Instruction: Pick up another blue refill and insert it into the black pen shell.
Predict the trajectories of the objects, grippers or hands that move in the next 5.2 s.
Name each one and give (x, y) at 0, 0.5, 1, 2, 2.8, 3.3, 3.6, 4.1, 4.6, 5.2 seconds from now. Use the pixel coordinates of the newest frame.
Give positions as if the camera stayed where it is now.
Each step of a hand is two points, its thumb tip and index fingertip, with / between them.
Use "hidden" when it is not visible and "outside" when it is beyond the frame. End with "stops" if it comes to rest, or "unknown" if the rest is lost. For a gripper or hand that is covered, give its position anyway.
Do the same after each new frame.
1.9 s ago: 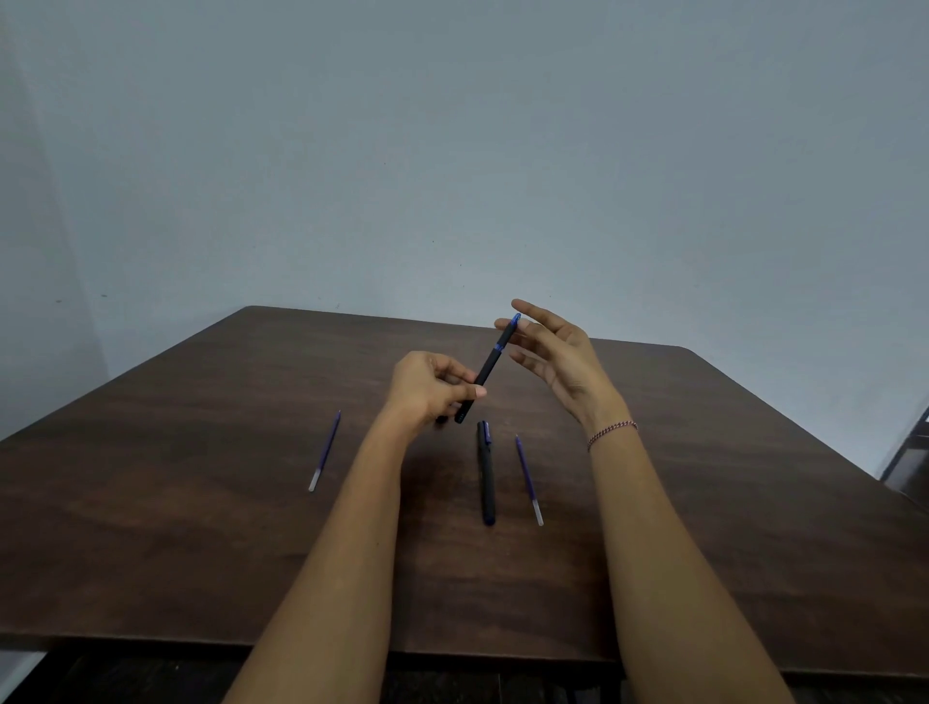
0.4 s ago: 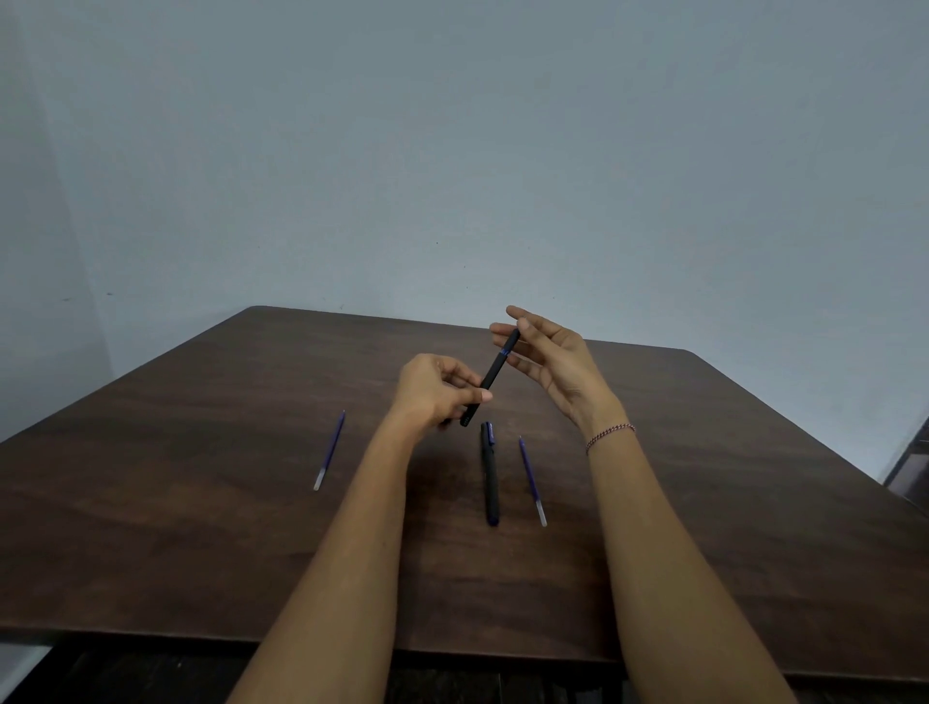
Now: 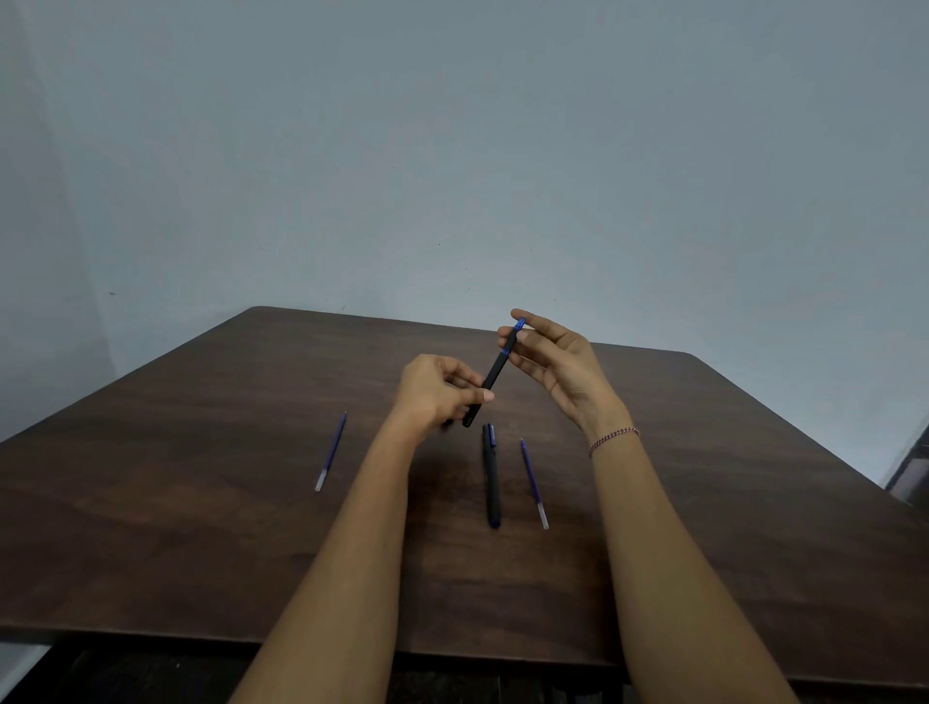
right hand: (519, 334)/(510, 313) (518, 332)/(516, 308) (522, 329)/(520, 308) (523, 328)/(523, 305) (521, 329)/(518, 309) (520, 329)/(513, 317) (516, 332)/(513, 324) (508, 339)/(510, 334) (519, 332)/(507, 323) (515, 331)/(520, 333)

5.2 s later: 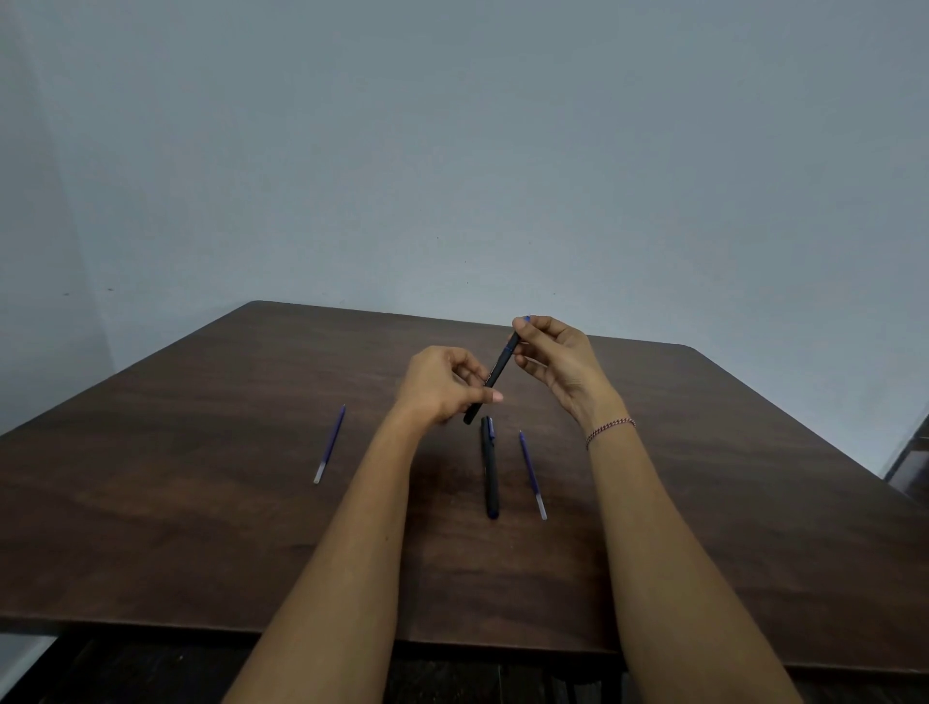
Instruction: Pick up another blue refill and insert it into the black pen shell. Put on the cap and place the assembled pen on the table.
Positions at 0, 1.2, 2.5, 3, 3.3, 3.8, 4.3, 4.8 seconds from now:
black pen barrel: (491, 380) (436, 358) (472, 380) (466, 374) (467, 369) (483, 370) (528, 371) (587, 392)
black pen grip with blue tip: (518, 334) (442, 309) (499, 341) hidden hidden hidden hidden hidden
black pen cap: hidden hidden (531, 313) (496, 322) (492, 324) (510, 327) (551, 335) (596, 373)
left hand: (504, 398)/(487, 379) (447, 362)/(429, 356) (482, 395)/(468, 381) (474, 385)/(460, 373) (473, 383)/(460, 371) (490, 386)/(479, 371) (514, 411)/(521, 374) (588, 423)/(579, 382)
right hand: (513, 323)/(518, 325) (435, 397)/(451, 394) (537, 311)/(548, 303) (477, 337)/(504, 308) (458, 357)/(501, 308) (480, 351)/(514, 314) (533, 357)/(554, 325) (614, 351)/(592, 371)

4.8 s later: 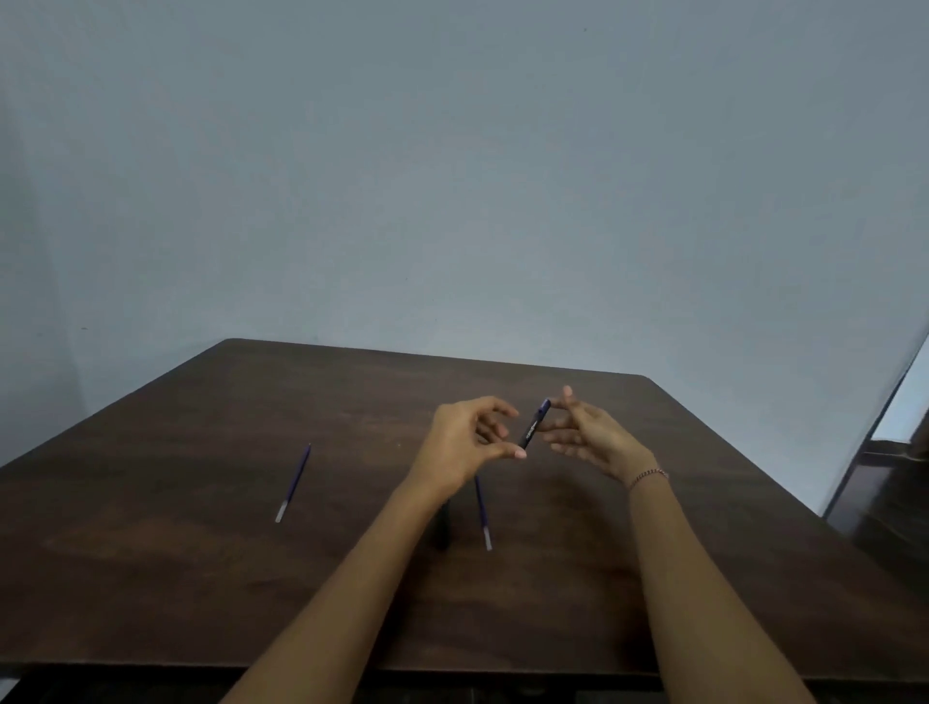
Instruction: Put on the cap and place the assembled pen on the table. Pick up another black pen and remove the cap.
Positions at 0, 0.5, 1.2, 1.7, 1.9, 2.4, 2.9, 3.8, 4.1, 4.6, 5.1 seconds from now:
black pen barrel: (533, 428) (608, 483) (609, 490) (604, 498) stops
black pen cap: (543, 409) (594, 448) (597, 459) (585, 460) stops
black pen barrel: (443, 520) (443, 520) (443, 520) (443, 520) (443, 520) (443, 520) (441, 504) (436, 453) (428, 434) stops
black pen cap: (443, 464) (443, 464) (443, 464) (443, 464) (443, 464) (443, 464) (451, 461) (435, 391) (420, 375) stops
left hand: (529, 458)/(521, 421) (638, 520)/(595, 473) (638, 522)/(588, 459) (505, 413)/(473, 399) (443, 405)/(421, 397) (436, 422)/(420, 431) (440, 439)/(431, 446) (441, 397)/(431, 402) (426, 376)/(422, 386) (422, 371)/(423, 365) (426, 377)/(434, 372)
right hand: (559, 389)/(542, 406) (600, 410)/(589, 438) (594, 427)/(597, 443) (549, 369)/(552, 380) (473, 392)/(481, 397) (428, 441)/(446, 437) (448, 449)/(449, 445) (450, 388)/(457, 399) (425, 403)/(416, 414) (417, 408)/(418, 417) (418, 410)/(424, 416)

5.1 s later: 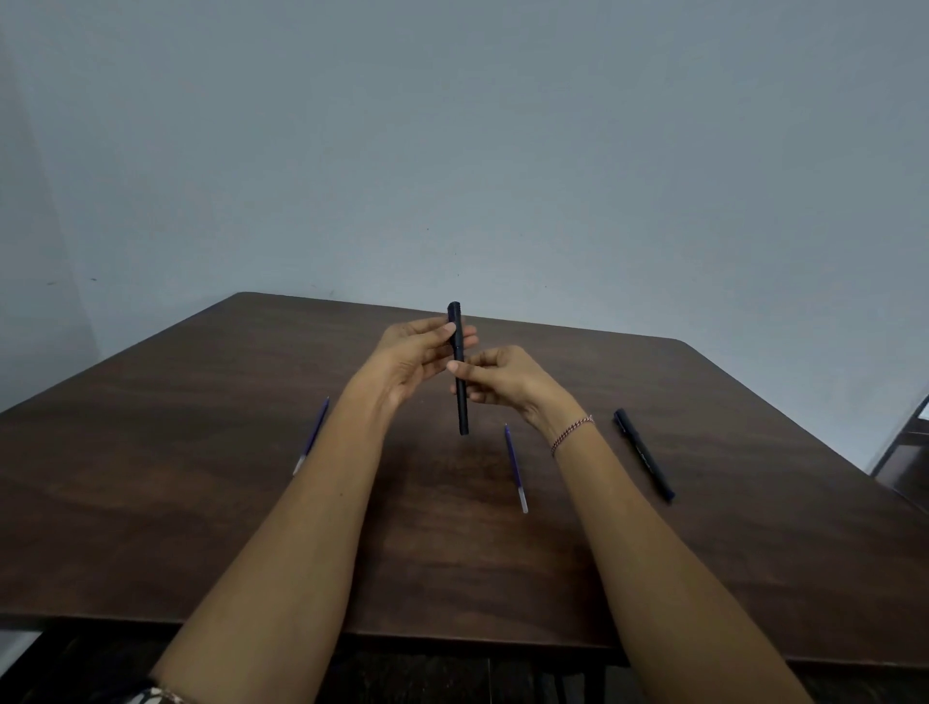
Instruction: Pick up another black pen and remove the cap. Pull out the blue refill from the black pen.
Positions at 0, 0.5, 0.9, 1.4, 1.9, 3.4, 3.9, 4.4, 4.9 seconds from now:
black pen barrel: (462, 390) (451, 393) (451, 393) (435, 394) (454, 390) (453, 411) (463, 382) stops
black pen cap: (454, 321) (441, 328) (446, 322) (430, 321) (443, 319) (403, 322) (424, 389) (425, 408) (420, 403)
black pen grip with blue tip: hidden hidden hidden hidden hidden (440, 346) (466, 318) stops
left hand: (454, 328)/(463, 323) (444, 331)/(440, 327) (445, 322)/(466, 325) (431, 322)/(442, 331) (440, 320)/(461, 322) (408, 321)/(393, 313) (435, 383)/(420, 376) (440, 394)/(415, 393) (435, 322)/(449, 321)
right hand: (445, 363)/(452, 371) (436, 367)/(438, 377) (439, 366)/(444, 367) (442, 362)/(435, 353) (441, 361)/(447, 381) (439, 402)/(443, 401) (449, 375)/(457, 369) stops

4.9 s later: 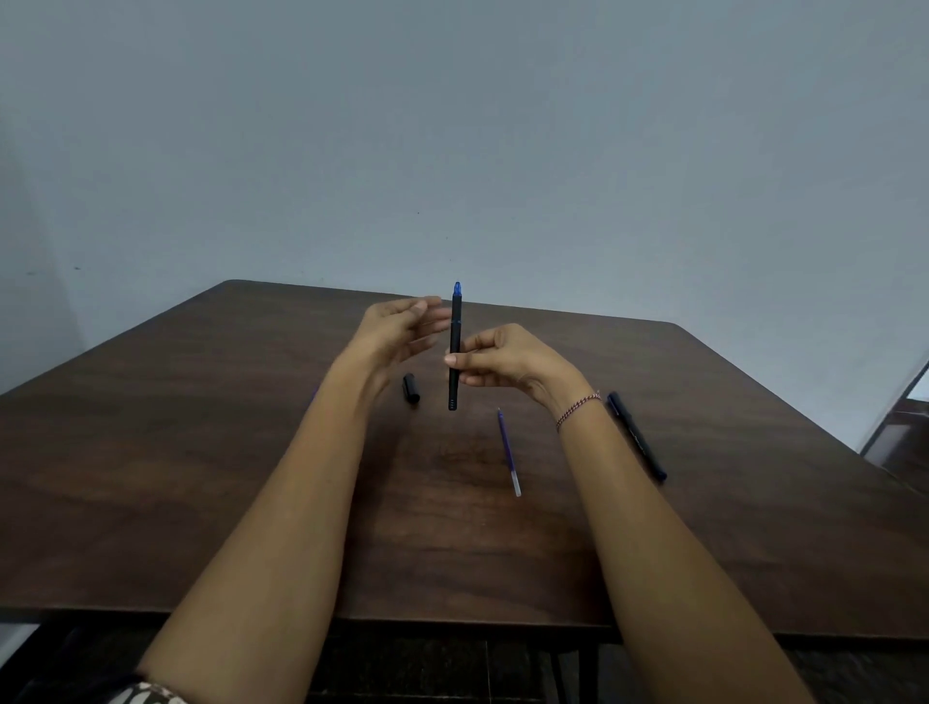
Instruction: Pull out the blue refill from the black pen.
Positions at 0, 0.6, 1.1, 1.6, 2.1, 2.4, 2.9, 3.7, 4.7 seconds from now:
left hand: (425, 307)/(440, 306) (455, 307)/(456, 300) (458, 314)/(454, 302) (456, 319)/(457, 303) (446, 314)/(462, 303) (454, 314)/(451, 299) stops

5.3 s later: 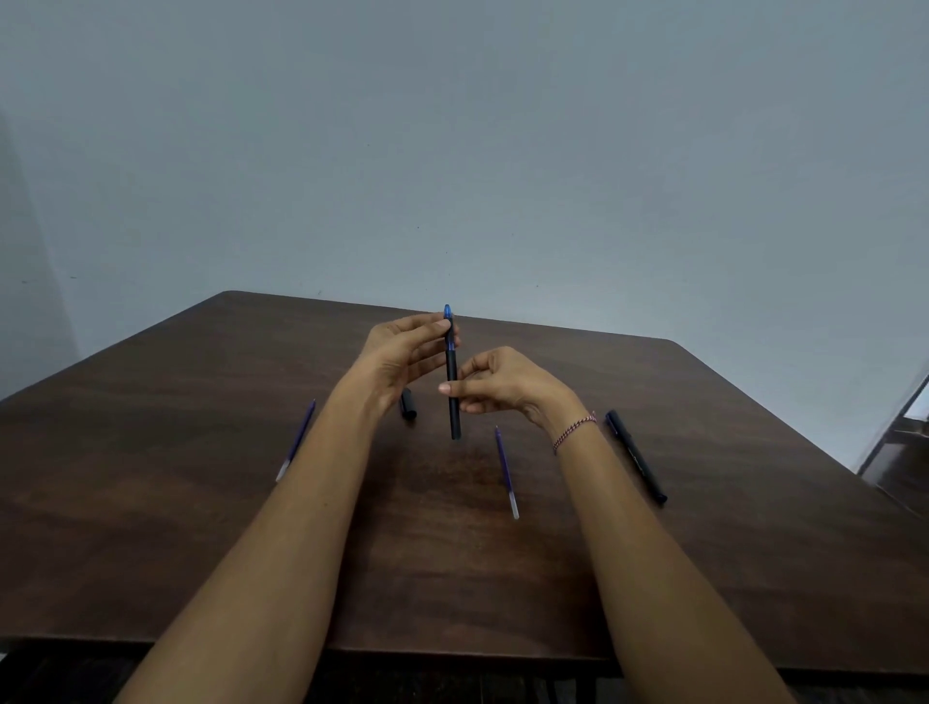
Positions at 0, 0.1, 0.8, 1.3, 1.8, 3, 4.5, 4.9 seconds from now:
black pen barrel: (453, 395) (452, 396) (453, 402) (452, 403) (453, 375) (459, 360) (445, 392) (442, 404)
black pen grip with blue tip: (449, 325) (446, 323) (432, 305) (417, 291) (401, 353) (379, 407) stops
blue pen refill: hidden hidden (444, 348) (443, 349) (468, 327) (479, 309) (446, 338) (440, 343)
left hand: (451, 324)/(450, 318) (450, 325)/(445, 316) (435, 305)/(431, 296) (416, 289)/(414, 281) (405, 348)/(397, 345) (389, 357)/(364, 370) (449, 330)/(442, 336) (444, 326)/(436, 333)
right hand: (436, 386)/(447, 383) (434, 387)/(446, 382) (434, 398)/(446, 388) (437, 401)/(448, 385) (441, 378)/(448, 361) (448, 358)/(455, 345) (431, 390)/(442, 379) (429, 400)/(440, 385)

